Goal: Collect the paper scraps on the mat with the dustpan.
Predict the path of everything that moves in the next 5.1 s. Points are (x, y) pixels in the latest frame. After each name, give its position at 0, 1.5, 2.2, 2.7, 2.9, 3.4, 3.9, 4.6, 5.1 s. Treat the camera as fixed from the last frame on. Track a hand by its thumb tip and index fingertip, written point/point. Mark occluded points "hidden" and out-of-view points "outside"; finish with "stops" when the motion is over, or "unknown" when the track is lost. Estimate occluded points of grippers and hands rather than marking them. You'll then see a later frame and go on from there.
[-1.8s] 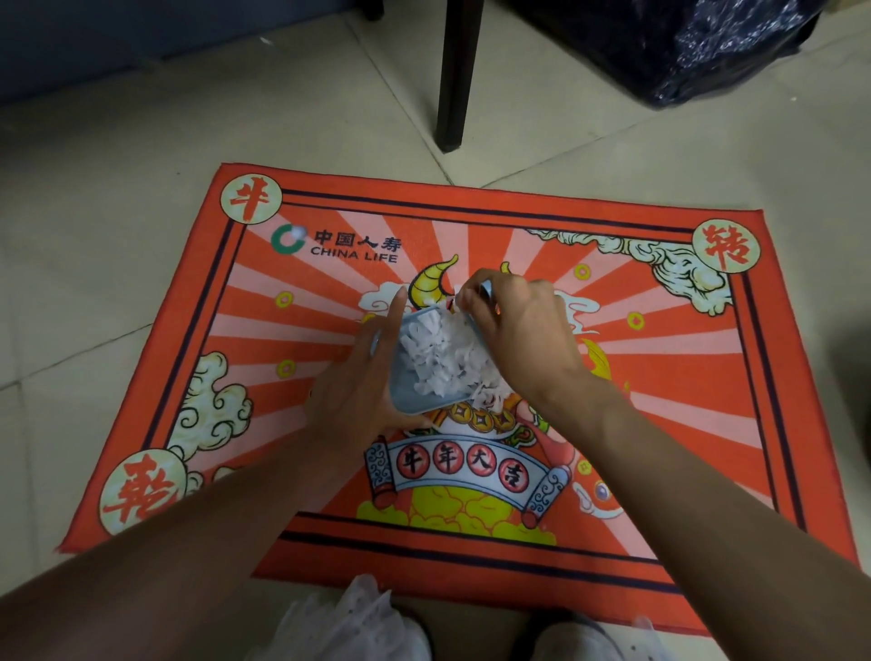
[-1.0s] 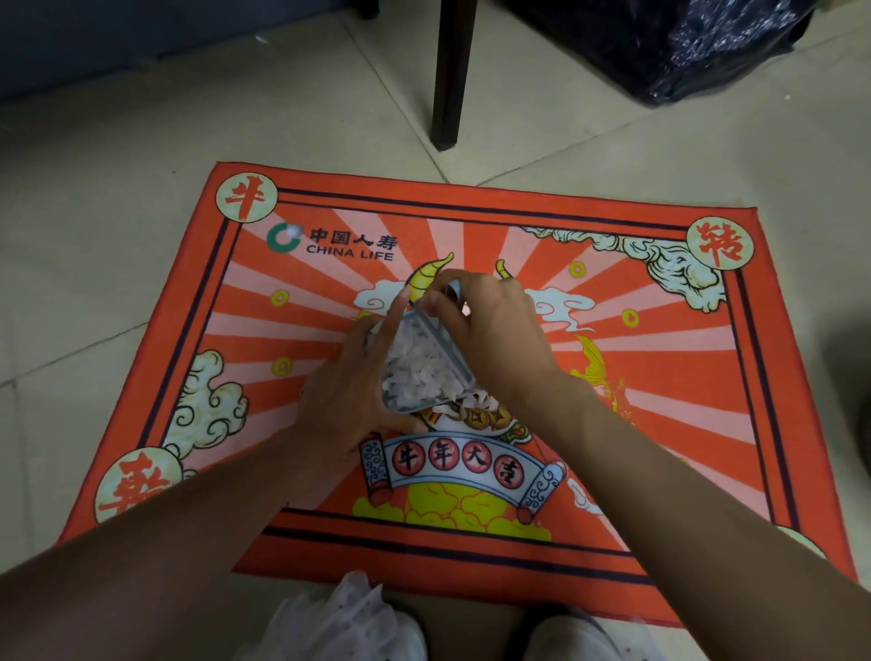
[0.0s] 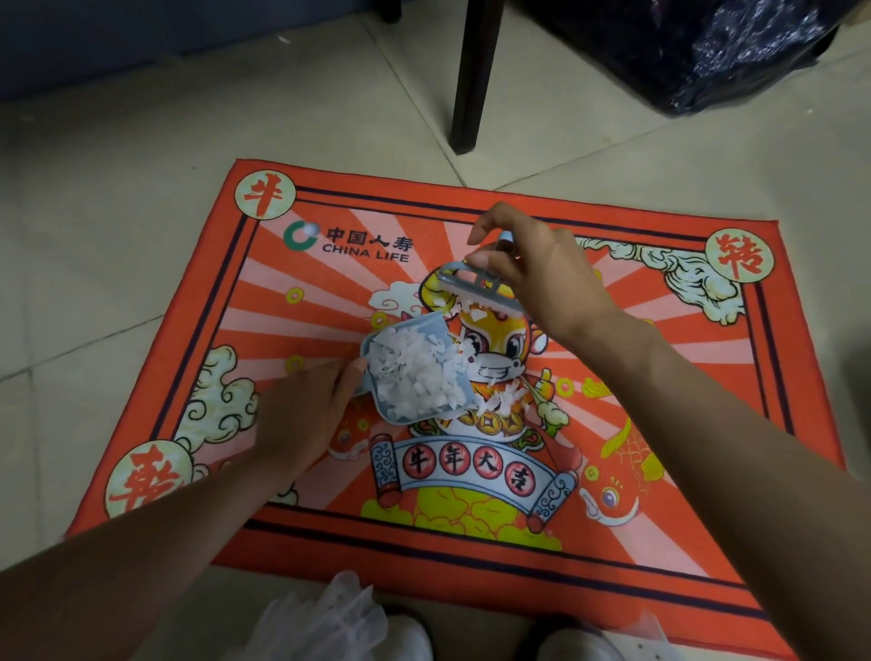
small light blue dustpan: (415, 371) (385, 384) (371, 382) (371, 385) (370, 385) (371, 384) (381, 399) (397, 418) (420, 426)
small light blue hand brush: (483, 284) (486, 312) (459, 250) (460, 296) (466, 313) (472, 302) (484, 349) (559, 349) (529, 366)
pile of white paper scraps: (415, 372) (387, 386) (374, 382) (374, 385) (372, 386) (371, 384) (384, 399) (398, 418) (425, 426)
left hand: (362, 360)/(346, 391) (328, 379)/(324, 400) (313, 376)/(313, 396) (314, 379)/(313, 395) (314, 378)/(312, 394) (321, 400)/(302, 396) (335, 386)/(323, 386) (351, 394)/(323, 427) (365, 461)/(352, 452)
right hand: (479, 251)/(477, 240) (477, 286)/(482, 289) (460, 222)/(459, 227) (456, 268)/(460, 278) (462, 288)/(468, 297) (475, 272)/(470, 280) (480, 320)/(483, 327) (554, 312)/(564, 325) (531, 352)/(532, 364)

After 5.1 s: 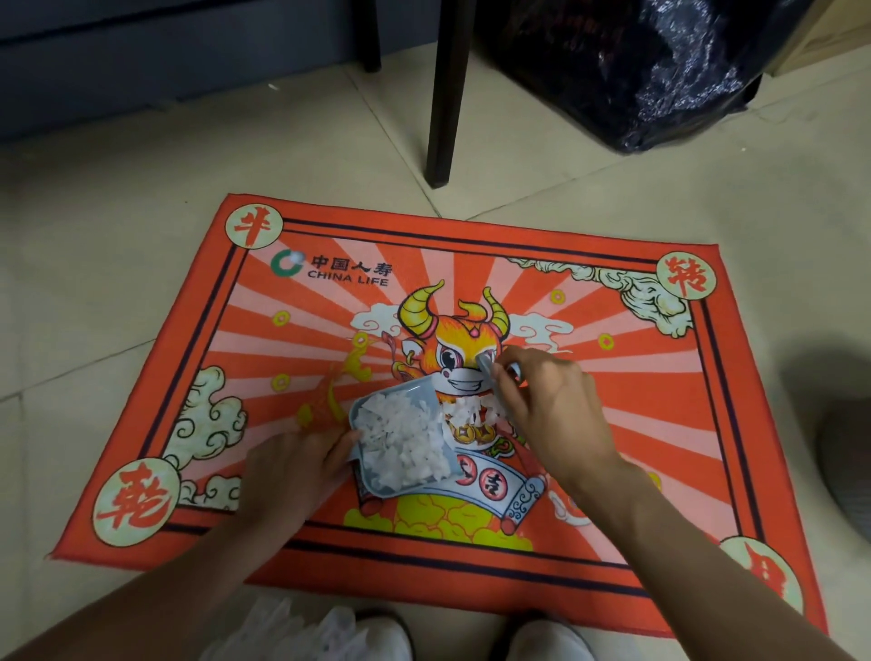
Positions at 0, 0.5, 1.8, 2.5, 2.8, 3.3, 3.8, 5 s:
small light blue dustpan: (400, 438) (410, 437) (406, 439) (389, 442) (378, 445) (377, 453) (404, 450) (418, 436)
small light blue hand brush: (494, 375) (464, 395) (451, 419) (445, 382) (474, 375) (489, 403) (469, 415) (473, 412)
pile of white paper scraps: (404, 438) (413, 437) (405, 442) (389, 442) (378, 446) (377, 452) (404, 450) (416, 439)
left hand: (348, 473)/(335, 464) (365, 424)/(338, 459) (359, 434)/(348, 465) (334, 449)/(335, 468) (329, 449)/(318, 475) (332, 460)/(309, 481) (359, 442)/(336, 474) (365, 437)/(348, 469)
right hand: (495, 362)/(498, 373) (458, 385)/(455, 379) (449, 375)/(448, 396) (460, 332)/(461, 356) (479, 333)/(483, 348) (494, 361)/(499, 382) (480, 373)/(479, 394) (483, 363)/(484, 383)

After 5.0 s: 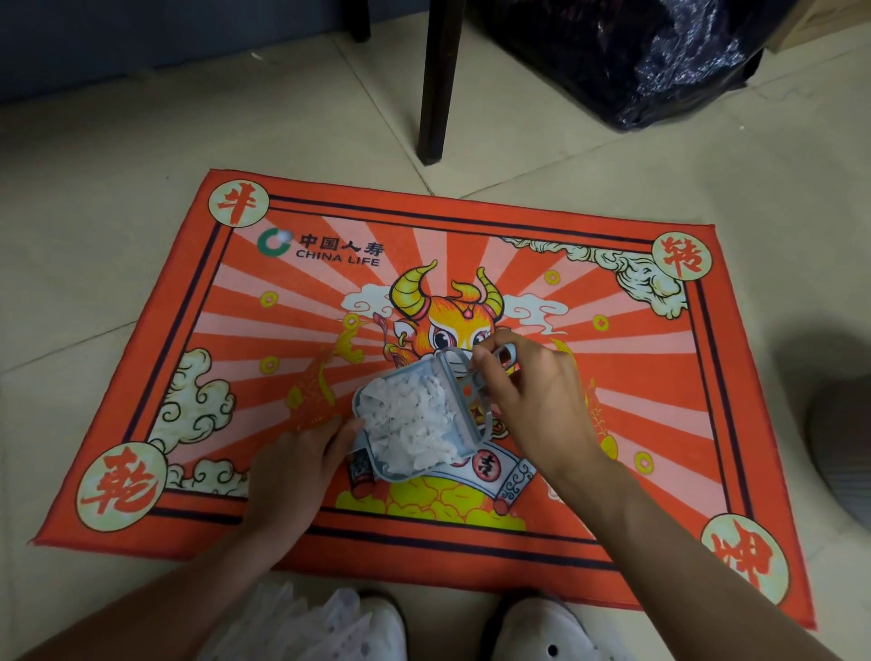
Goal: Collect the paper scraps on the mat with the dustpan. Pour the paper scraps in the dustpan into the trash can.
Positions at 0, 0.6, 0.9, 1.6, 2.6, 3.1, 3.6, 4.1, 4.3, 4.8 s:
small light blue dustpan: (411, 418) (430, 380) (471, 359) (816, 244) outside outside outside outside outside outside
small light blue hand brush: (467, 393) (491, 353) (535, 335) outside outside outside outside outside outside outside
pile of white paper scraps: (408, 421) (421, 381) (453, 362) (688, 262) outside outside outside outside stops
left hand: (357, 419)/(340, 452) (374, 382)/(368, 406) (417, 357)/(411, 379) (737, 205)/(662, 265) outside outside outside outside outside outside
right hand: (477, 343)/(478, 363) (506, 296)/(508, 324) (551, 274)/(547, 294) outside unknown

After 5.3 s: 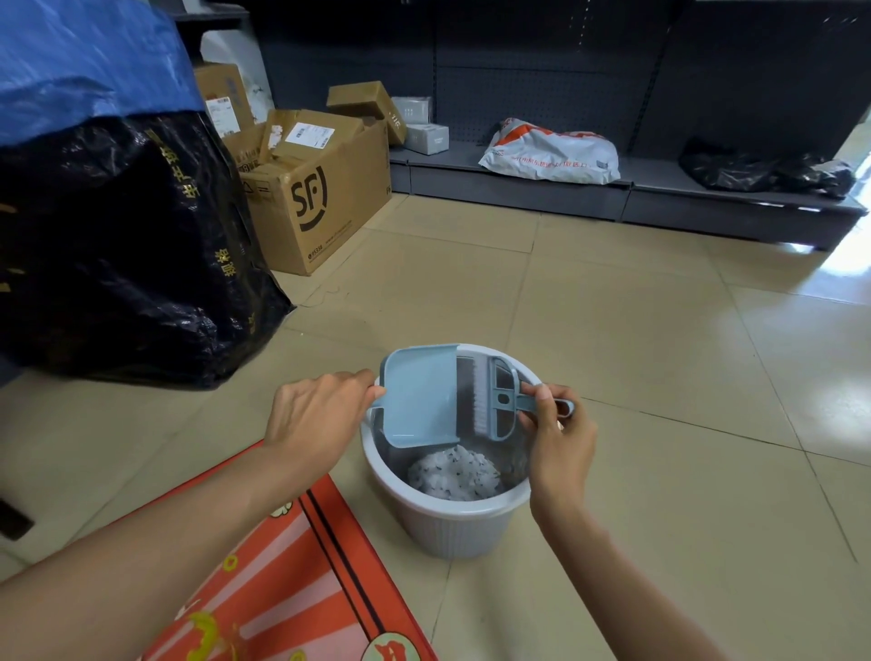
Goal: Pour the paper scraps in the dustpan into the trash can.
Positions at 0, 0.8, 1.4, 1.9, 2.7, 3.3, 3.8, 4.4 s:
small light blue dustpan: (418, 397) (436, 398) (515, 505) (613, 625) outside outside stops
small light blue hand brush: (498, 398) (425, 415) (483, 522) (583, 632) outside outside stops
left hand: (379, 375)/(352, 395) (389, 395)/(393, 444) (469, 551)/(461, 567) outside/(544, 657) outside outside outside outside
right hand: (543, 389)/(528, 395) (406, 461)/(401, 421) (482, 590)/(441, 527) outside/(546, 647) outside/(503, 644) outside/(526, 658) outside/(524, 654) outside

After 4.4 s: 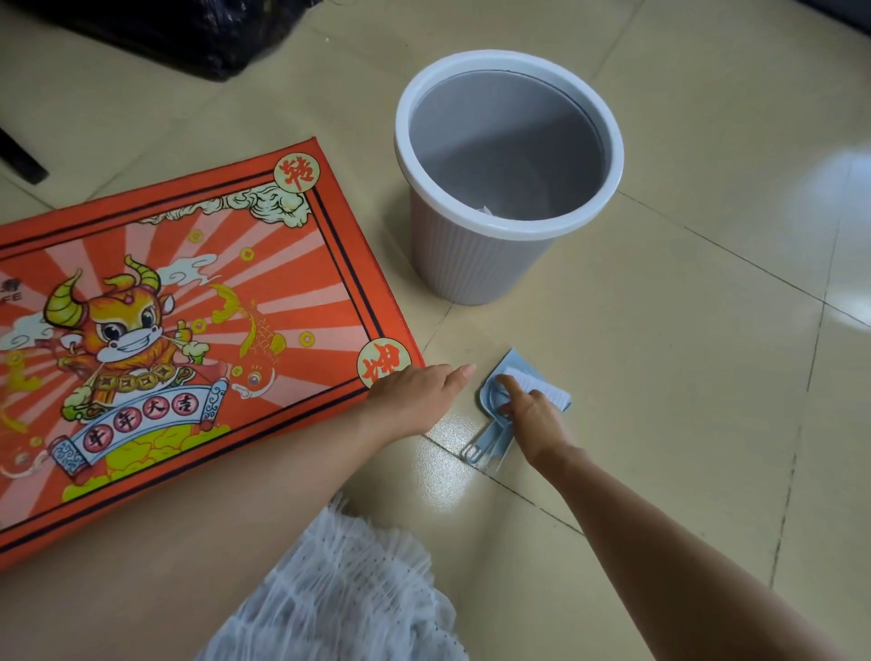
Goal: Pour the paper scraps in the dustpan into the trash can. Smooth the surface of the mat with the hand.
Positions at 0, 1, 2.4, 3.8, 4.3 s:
small light blue hand brush: (512, 397) (495, 404) hidden hidden hidden
red mat with cartoon ox print: (133, 363) (133, 363) (133, 363) (175, 347) (142, 368)
left hand: (468, 361)/(448, 398) (465, 359)/(445, 390) outside outside outside
right hand: (518, 414)/(495, 384) (504, 398)/(487, 374) outside outside outside

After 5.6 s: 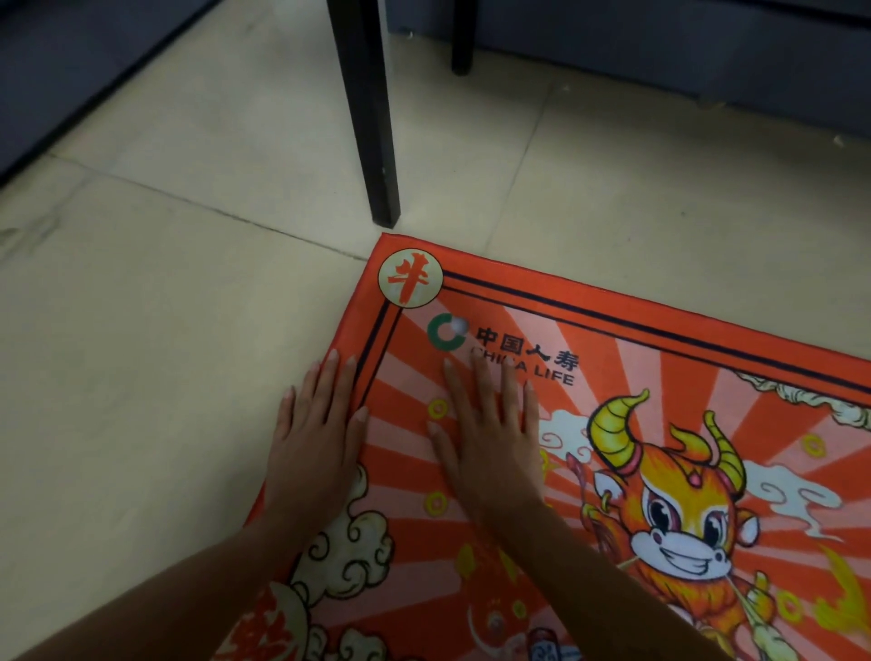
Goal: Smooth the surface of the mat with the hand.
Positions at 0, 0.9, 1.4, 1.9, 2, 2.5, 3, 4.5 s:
red mat with cartoon ox print: (660, 552) (657, 519) (646, 490) hidden hidden hidden (618, 516) (618, 516)
left hand: (360, 412)/(347, 361) (445, 309)/(433, 269) (434, 279)/(430, 260) unknown
right hand: (434, 420)/(457, 358) (449, 347)/(461, 303) (440, 316)/(454, 268) unknown

